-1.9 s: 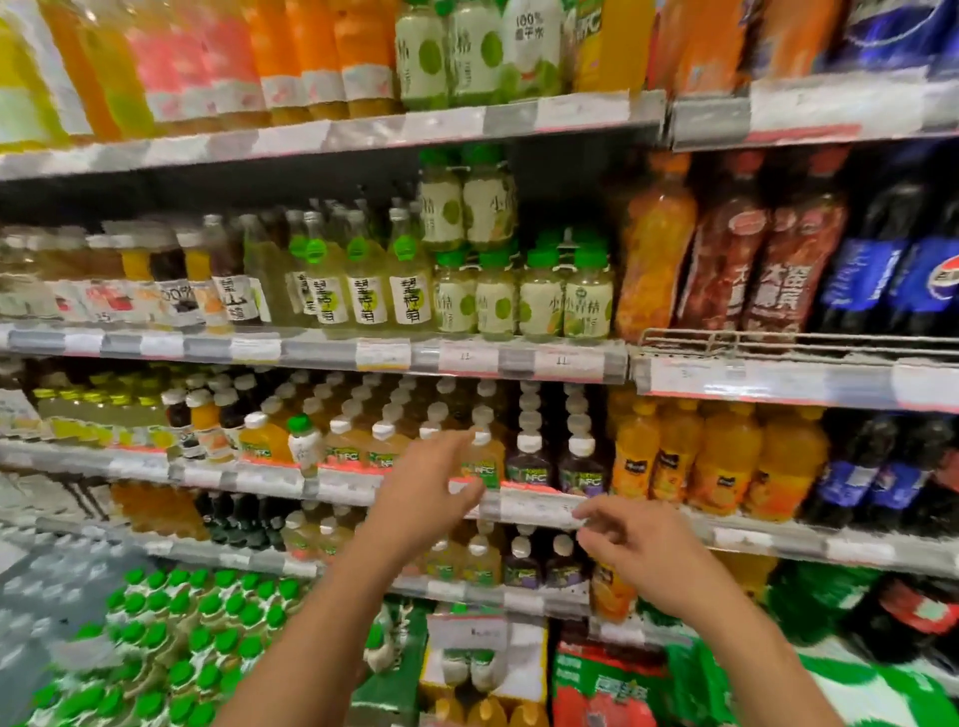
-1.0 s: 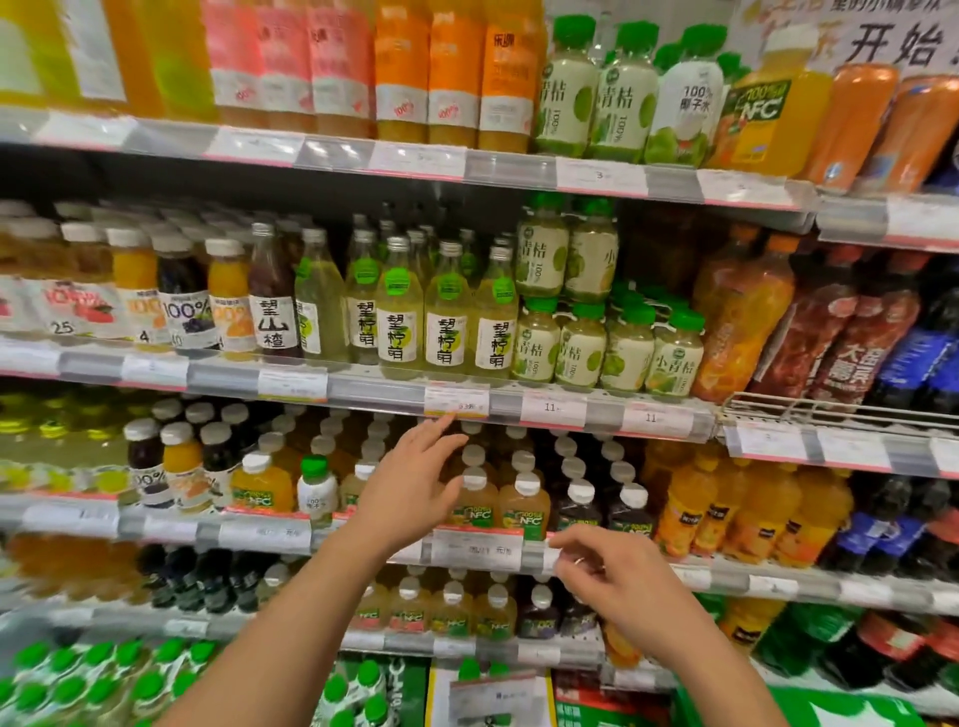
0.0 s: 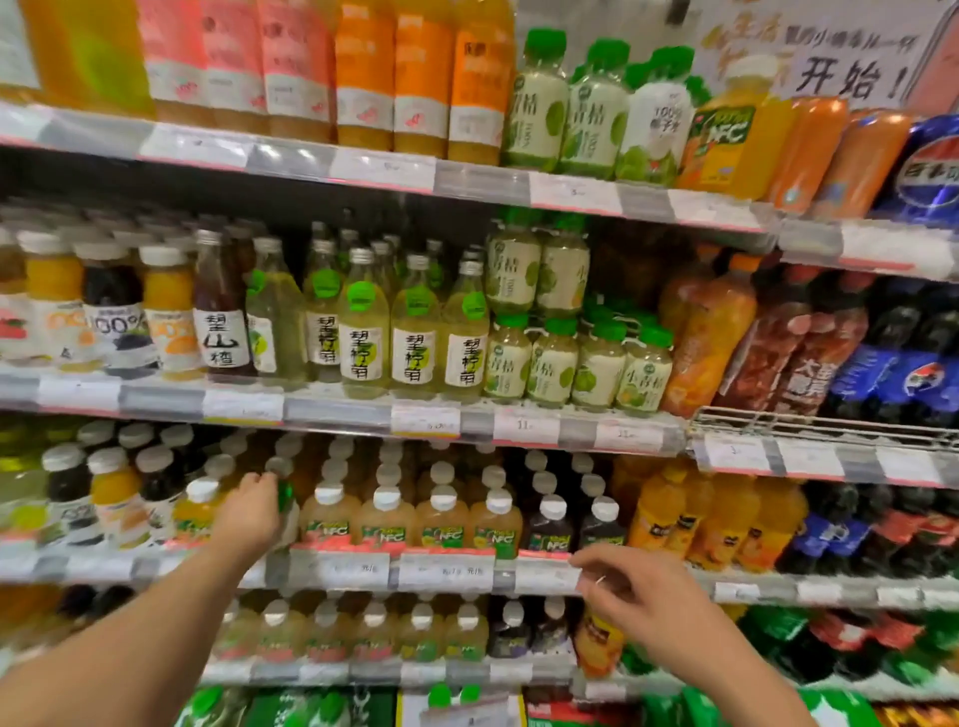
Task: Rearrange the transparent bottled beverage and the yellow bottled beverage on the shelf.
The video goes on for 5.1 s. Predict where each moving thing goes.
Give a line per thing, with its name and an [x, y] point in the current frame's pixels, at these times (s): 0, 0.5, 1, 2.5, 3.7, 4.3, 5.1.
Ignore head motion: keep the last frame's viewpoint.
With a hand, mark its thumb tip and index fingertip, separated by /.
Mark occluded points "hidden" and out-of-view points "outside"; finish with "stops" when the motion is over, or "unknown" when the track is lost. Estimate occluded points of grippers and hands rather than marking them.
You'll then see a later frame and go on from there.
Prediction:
white coconut water bottle with green cap: [282, 507] [302, 481] [477, 438] [622, 254] [723, 138] [716, 136] [713, 136]
square NFC orange juice bottle: [734, 133] [734, 133] [734, 133] [762, 116] [921, 189] [927, 190] [764, 245]
left hand: [287, 506]/[271, 484] [309, 467]/[287, 445] [496, 405]/[469, 380] [681, 174]/[615, 192] [780, 67]/[780, 57] [771, 72]/[764, 64] [645, 104]/[646, 99]
right hand: [579, 582]/[565, 568] [565, 537]/[552, 519] [634, 458]/[615, 437] [769, 111]/[807, 105] [927, 190]/[955, 157] [922, 191]/outside [752, 249]/[782, 206]

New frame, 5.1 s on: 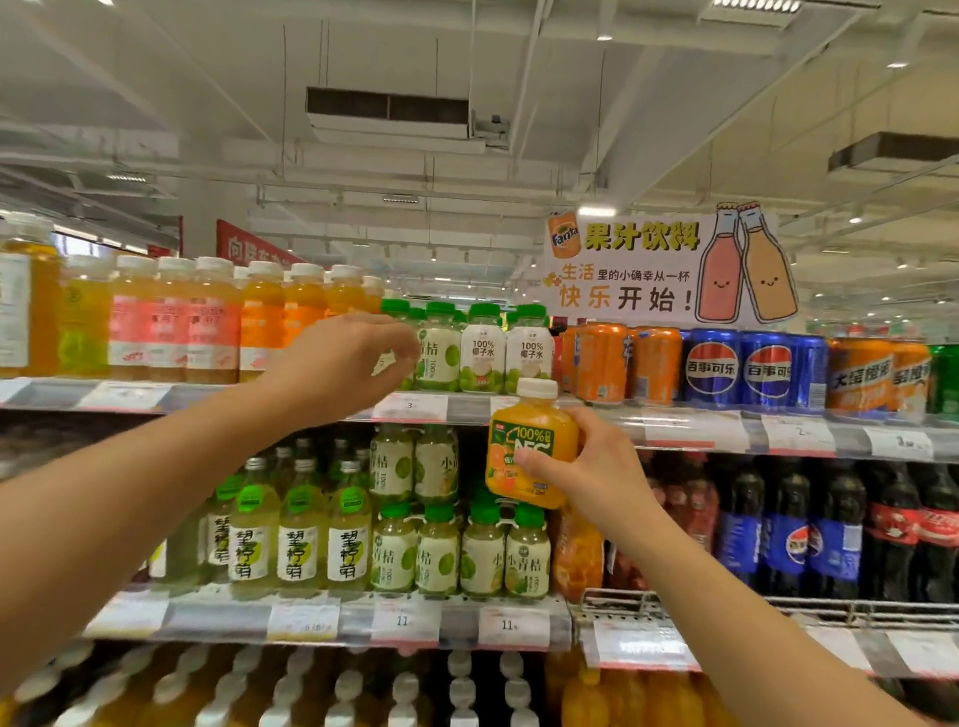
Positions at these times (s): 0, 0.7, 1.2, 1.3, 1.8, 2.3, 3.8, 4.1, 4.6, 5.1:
square NFC orange juice bottle: [530, 445] [337, 563] [271, 635] [240, 674] outside outside outside stops
left hand: [409, 360]/[418, 353] [141, 634]/[160, 615] [80, 683]/[108, 632] outside/[93, 678] outside/[64, 721] outside outside outside outside outside
right hand: [515, 451]/[540, 415] [310, 581]/[348, 528] [238, 657]/[282, 587] [208, 702]/[254, 629] outside/[163, 691] outside/[141, 713] outside outside outside outside

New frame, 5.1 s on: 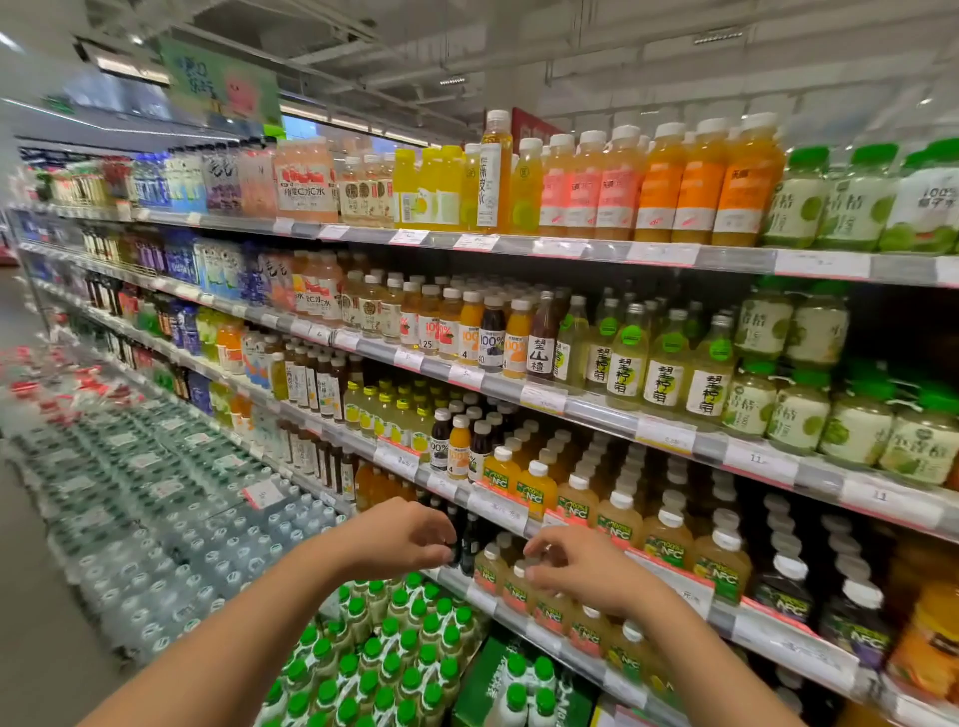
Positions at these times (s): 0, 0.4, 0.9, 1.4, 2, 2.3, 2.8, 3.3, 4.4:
dark 100% berry juice bottle with white cap: [491, 334] [491, 334] [491, 334] [491, 334] [491, 334] [489, 334] [483, 335] [485, 374] [451, 442]
left hand: [455, 549]/[460, 534] [346, 496]/[365, 481] [354, 490]/[376, 475] [394, 398]/[411, 389] [434, 402]/[448, 373] [431, 402]/[447, 379] [436, 397]/[447, 377] [435, 401]/[444, 397] [442, 433]/[459, 423]
right hand: [524, 571]/[524, 558] [425, 530]/[432, 522] [422, 493]/[439, 478] [446, 436]/[458, 424] [452, 343]/[469, 322] [469, 321]/[492, 302] [473, 317]/[486, 298] [479, 365]/[494, 351] [453, 429]/[465, 412]

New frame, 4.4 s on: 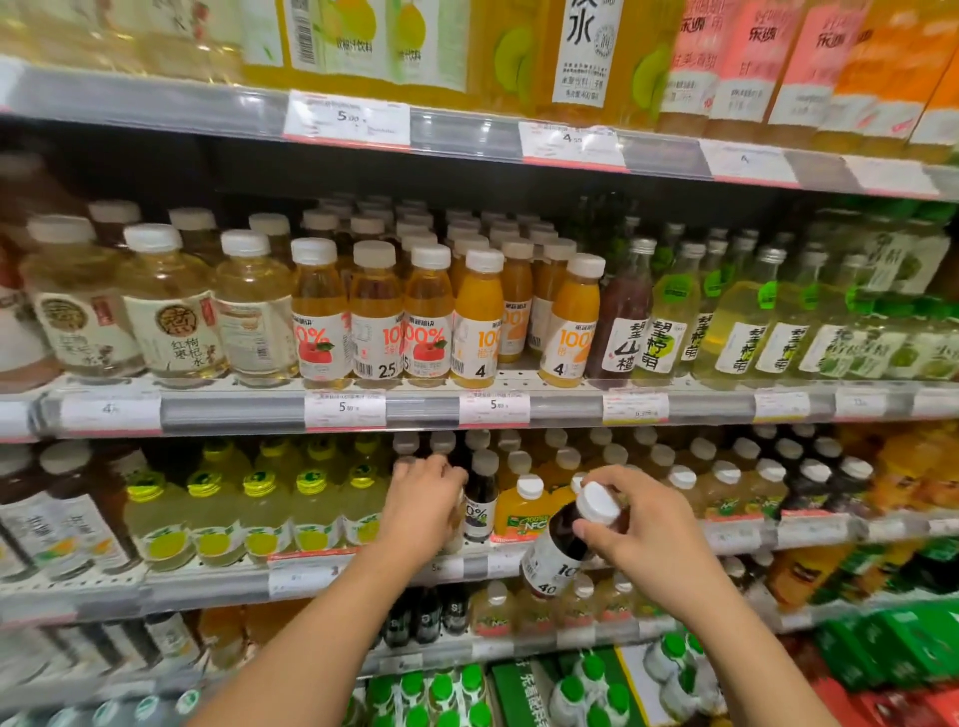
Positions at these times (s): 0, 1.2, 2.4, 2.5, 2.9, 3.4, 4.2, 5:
dark 100% berry juice bottle with white cap: [565, 544] [443, 505] hidden hidden [446, 501] stops
slim 100% orange juice bottle with white cap: [448, 517] [333, 585] [532, 520] [541, 519] [558, 409] [542, 308] [528, 328] [528, 322]
left hand: [446, 507]/[460, 476] [320, 552]/[324, 512] [565, 473]/[568, 425] [573, 469]/[570, 420] [500, 396]/[486, 355] [454, 474]/[441, 398] [455, 479]/[447, 398] [461, 479]/[444, 395]
right hand: [574, 526]/[582, 488] [435, 482]/[448, 467] [533, 519]/[537, 476] [537, 519]/[538, 469] [547, 407]/[568, 351] [529, 301]/[564, 258] [516, 305]/[542, 277] outside

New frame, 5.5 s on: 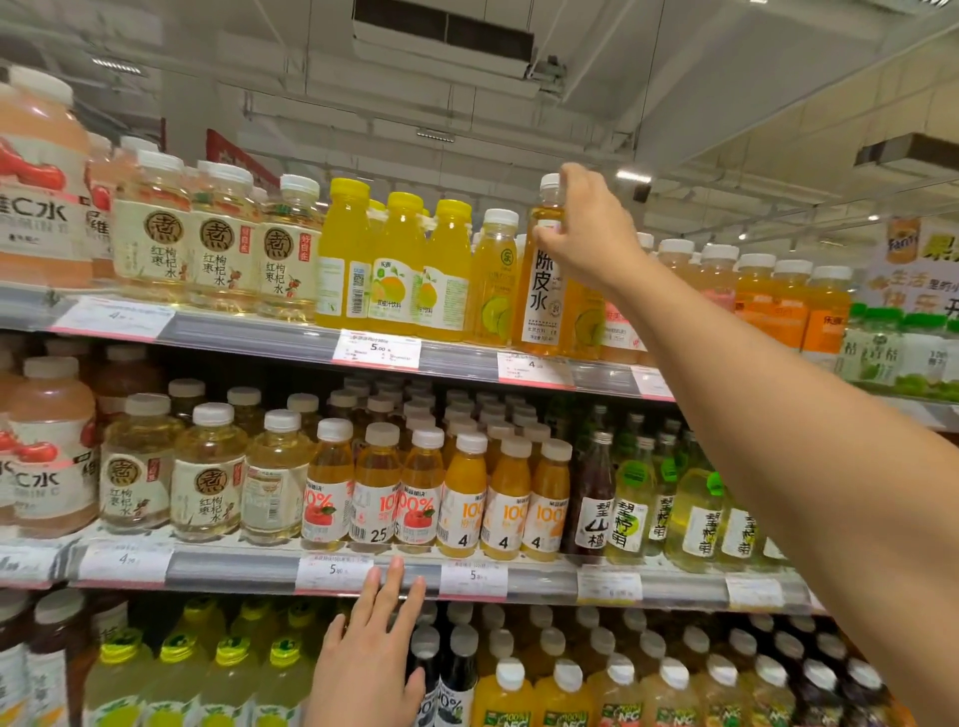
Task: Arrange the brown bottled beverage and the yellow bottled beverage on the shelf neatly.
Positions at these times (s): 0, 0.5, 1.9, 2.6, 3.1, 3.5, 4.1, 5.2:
tall brown tangerine peel water bottle: [544, 270] [539, 259] outside hidden hidden hidden outside outside
left hand: [433, 655]/[427, 563] [423, 661]/[420, 568] outside unknown
right hand: [533, 227]/[560, 176] [518, 212]/[562, 162] outside/[690, 691] unknown

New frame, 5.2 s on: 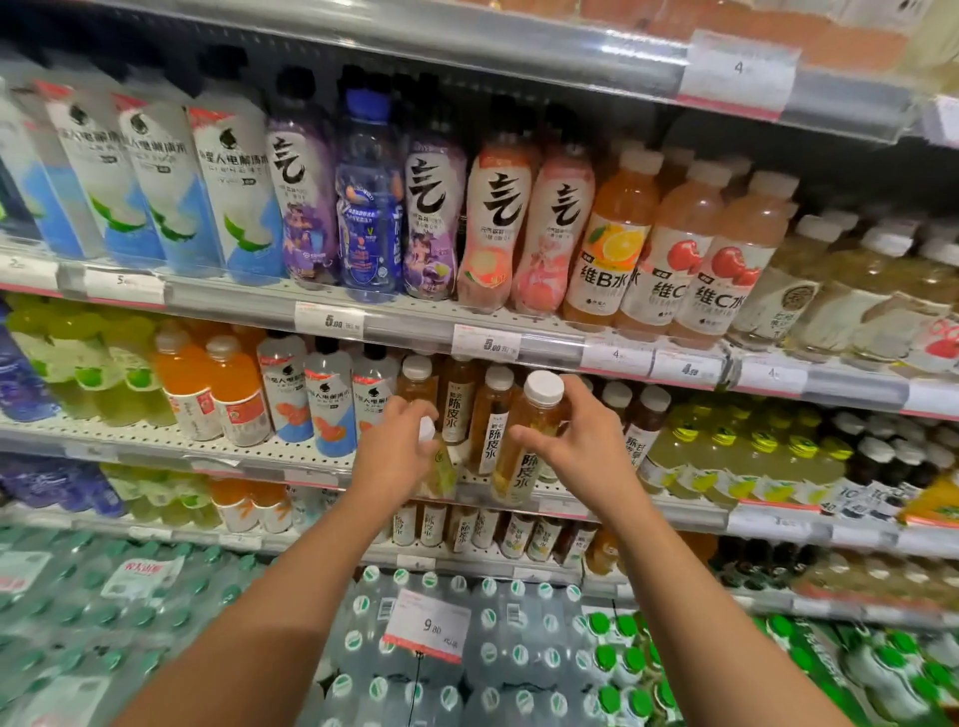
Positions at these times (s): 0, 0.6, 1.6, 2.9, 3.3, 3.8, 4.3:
tall brown tangerine peel water bottle: [526, 439] [446, 424] [453, 427] [633, 479] [633, 479] hidden hidden
yellow-green drink bottle with white cap: [435, 460] [336, 471] [364, 496] outside outside outside outside
left hand: [433, 440]/[433, 416] [337, 443]/[333, 408] [376, 461]/[369, 422] outside outside outside outside
right hand: [510, 433]/[536, 390] [430, 419]/[459, 391] [444, 429]/[450, 389] outside outside outside outside

